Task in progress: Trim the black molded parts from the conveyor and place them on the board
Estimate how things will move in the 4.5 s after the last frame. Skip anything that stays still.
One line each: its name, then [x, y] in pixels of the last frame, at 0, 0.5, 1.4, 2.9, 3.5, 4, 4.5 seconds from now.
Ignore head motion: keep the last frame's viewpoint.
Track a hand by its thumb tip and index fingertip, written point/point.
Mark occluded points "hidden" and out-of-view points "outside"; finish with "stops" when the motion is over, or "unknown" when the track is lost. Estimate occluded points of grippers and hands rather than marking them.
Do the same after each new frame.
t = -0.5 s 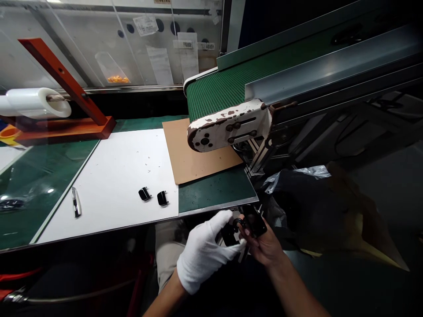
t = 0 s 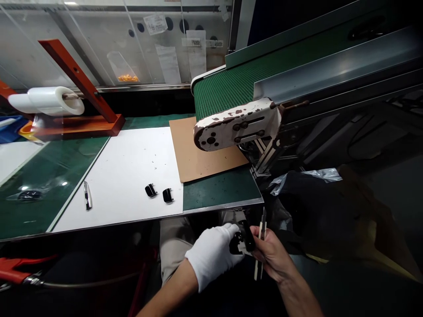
glossy black molded part: [235, 244] [209, 175] [204, 173] stops
glossy black molded part: [249, 236] [282, 218] [236, 228] [232, 231] [222, 218] [234, 231] [243, 231]
white-handled trimming knife: [260, 246] [276, 251] [254, 235] [264, 227] [330, 201] [262, 222] [275, 226]
small black plastic runner: [241, 238] [268, 228] [249, 227] [241, 226] hidden hidden hidden
left hand: [243, 250]/[241, 241] [215, 177]/[211, 170] [248, 245]/[238, 205] [239, 234]/[240, 219] [233, 227]/[224, 196] [252, 248]/[232, 198] [259, 248]/[236, 196]
right hand: [245, 238]/[251, 243] [273, 229]/[273, 238] [243, 224]/[242, 228] [242, 221]/[241, 223] [313, 194]/[330, 191] [260, 230]/[253, 231] [241, 286]/[246, 228]

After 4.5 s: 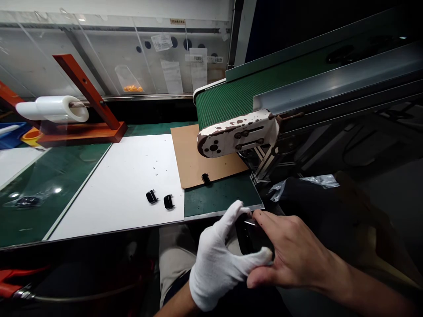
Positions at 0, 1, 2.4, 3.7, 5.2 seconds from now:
white-handled trimming knife: [278, 228] [305, 235] hidden [312, 238] hidden
left hand: [264, 251]/[239, 200] [266, 242]/[239, 200] [261, 252]/[235, 201] [271, 259]/[241, 204] [257, 276]/[234, 201]
right hand: [248, 287]/[250, 232] [248, 269]/[247, 222] [257, 241]/[263, 253] [251, 278]/[253, 231] unknown

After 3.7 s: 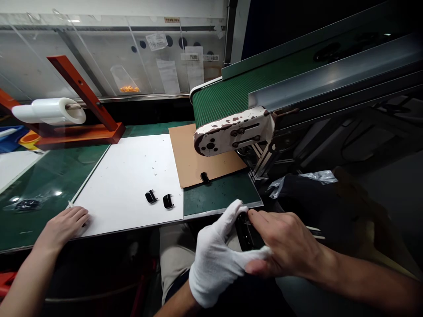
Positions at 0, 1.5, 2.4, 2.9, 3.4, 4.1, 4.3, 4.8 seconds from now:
glossy black molded part: [248, 232] [236, 230] [236, 233] [238, 235] [236, 233] [241, 232] [239, 229] [242, 235]
white-handled trimming knife: [307, 232] hidden [262, 236] [265, 236] [269, 236] [269, 233] [272, 234] hidden
left hand: [268, 254]/[238, 201] [252, 270]/[231, 198] [253, 250]/[228, 199] [255, 252]/[233, 199] [244, 237]/[232, 202] [240, 233]/[238, 204] [248, 233]/[235, 200] [267, 260]/[234, 199]

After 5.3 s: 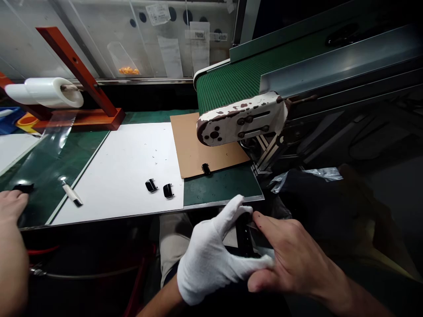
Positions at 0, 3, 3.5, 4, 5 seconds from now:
glossy black molded part: [206, 168] [207, 172] [231, 214] [237, 222] [235, 216]
glossy black molded part: [245, 234] [166, 171] stops
left hand: [266, 260]/[240, 195] [217, 177]/[206, 158] [248, 236]/[221, 180] [260, 251]/[229, 183] [255, 236]/[230, 186]

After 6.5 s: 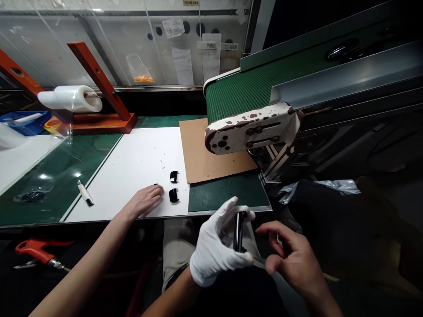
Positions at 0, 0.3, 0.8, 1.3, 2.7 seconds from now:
glossy black molded part: [239, 232] [246, 230] [250, 234] [243, 227] [237, 230]
left hand: [255, 267]/[237, 200] [262, 251]/[236, 198] [265, 257]/[244, 201] [254, 245]/[235, 198] [242, 243]/[238, 203]
right hand: [270, 271]/[258, 237] [263, 293]/[260, 244] [257, 274]/[244, 235] [249, 253]/[243, 236] [250, 231]/[244, 233]

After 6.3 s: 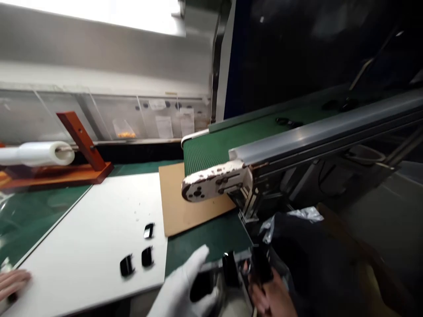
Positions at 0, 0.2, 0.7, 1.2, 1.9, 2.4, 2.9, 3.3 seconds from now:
white-handled trimming knife: hidden [255, 310] outside outside [234, 313] outside outside outside
glossy black molded part: [229, 269] [231, 271] [216, 288] [216, 295] outside outside outside outside
glossy black molded part: [261, 264] [263, 261] [246, 273] [245, 279] [239, 312] outside [235, 303] [218, 309]
left hand: [206, 289]/[202, 246] [216, 304]/[201, 250] [233, 310]/[212, 245] [227, 305]/[227, 253] outside/[215, 278] outside/[218, 289] outside/[239, 314] outside
right hand: [253, 263]/[249, 271] [248, 271]/[249, 272] [237, 276]/[236, 281] [236, 280]/[231, 280] [226, 294]/[231, 307] [226, 305]/outside [236, 307]/[241, 316] [223, 315]/outside

